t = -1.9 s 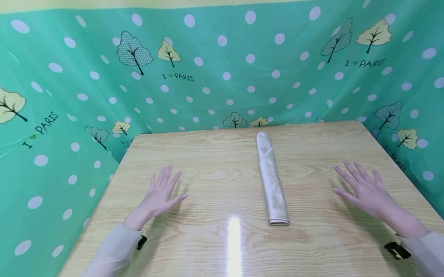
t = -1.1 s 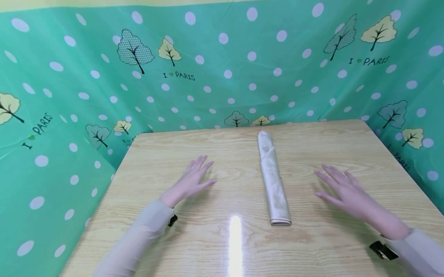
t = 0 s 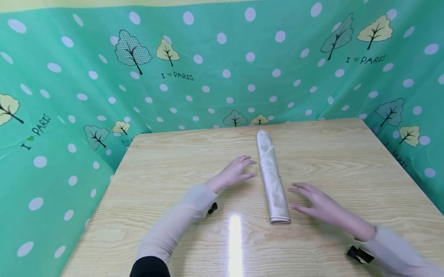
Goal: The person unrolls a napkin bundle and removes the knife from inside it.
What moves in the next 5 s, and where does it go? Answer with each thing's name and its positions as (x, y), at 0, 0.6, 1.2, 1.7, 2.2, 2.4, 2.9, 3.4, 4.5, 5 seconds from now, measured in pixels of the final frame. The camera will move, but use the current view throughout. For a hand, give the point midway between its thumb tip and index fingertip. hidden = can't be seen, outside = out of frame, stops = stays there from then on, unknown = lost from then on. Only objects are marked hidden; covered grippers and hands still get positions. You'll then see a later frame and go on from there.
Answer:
cream satin napkin: (272, 177) (272, 177) (273, 178) (274, 178) (277, 178) (279, 178) (284, 176) stops
left hand: (254, 169) (267, 173) (270, 176) (272, 177) (276, 176) (278, 175) (283, 173) stops
right hand: (290, 199) (279, 203) (277, 204) (278, 203) (281, 202) (283, 202) (290, 200) (292, 199) (285, 210) (284, 213)

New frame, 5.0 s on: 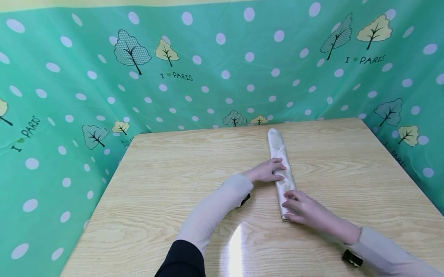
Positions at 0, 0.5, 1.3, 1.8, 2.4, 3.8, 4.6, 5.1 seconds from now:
cream satin napkin: (284, 175) (285, 176) (285, 177) (286, 179) (287, 181) stops
right hand: (283, 213) (284, 212) (294, 206) (302, 204) (309, 200) (321, 206) (315, 217) (314, 218)

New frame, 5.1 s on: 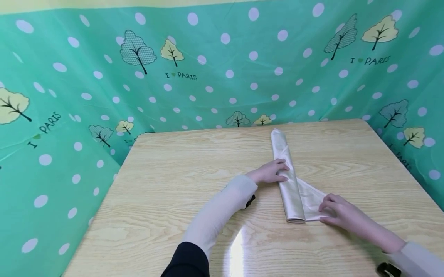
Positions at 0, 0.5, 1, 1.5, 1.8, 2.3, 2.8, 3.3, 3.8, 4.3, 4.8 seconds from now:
cream satin napkin: (291, 185) (292, 185) (291, 186) (291, 186) (291, 186) (291, 186) (291, 186) (289, 186) (286, 186) (284, 186) (282, 186)
left hand: (288, 175) (290, 169) (293, 171) (296, 174) (295, 175) (294, 176) (291, 174) (284, 173) (275, 171) (268, 171) (264, 172)

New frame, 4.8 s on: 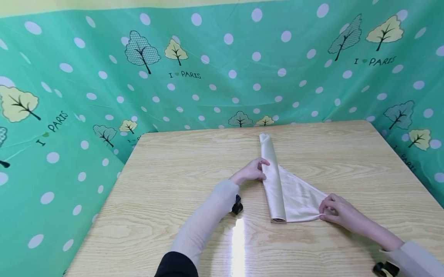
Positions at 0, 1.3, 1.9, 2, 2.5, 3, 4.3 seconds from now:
left hand: (266, 173) (275, 173) (278, 176) (278, 176) (278, 177) (279, 177) (271, 175)

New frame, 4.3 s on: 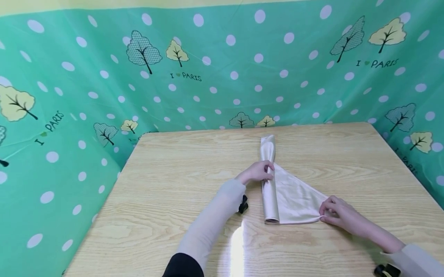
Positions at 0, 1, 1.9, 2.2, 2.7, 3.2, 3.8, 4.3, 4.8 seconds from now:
cream satin napkin: (282, 190) (278, 189) (275, 188) stops
left hand: (272, 175) (260, 171) (252, 172) (250, 173) (248, 172) (259, 173) (262, 178) stops

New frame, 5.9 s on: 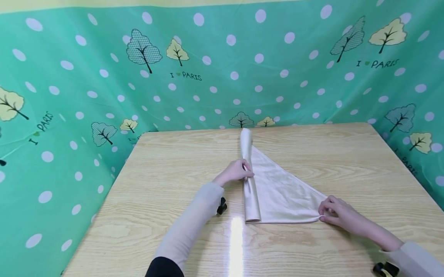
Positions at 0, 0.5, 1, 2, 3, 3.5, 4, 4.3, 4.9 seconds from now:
left hand: (250, 174) (243, 173) (238, 173) (238, 171) (246, 179) (245, 179) (243, 178) (241, 178) (239, 177)

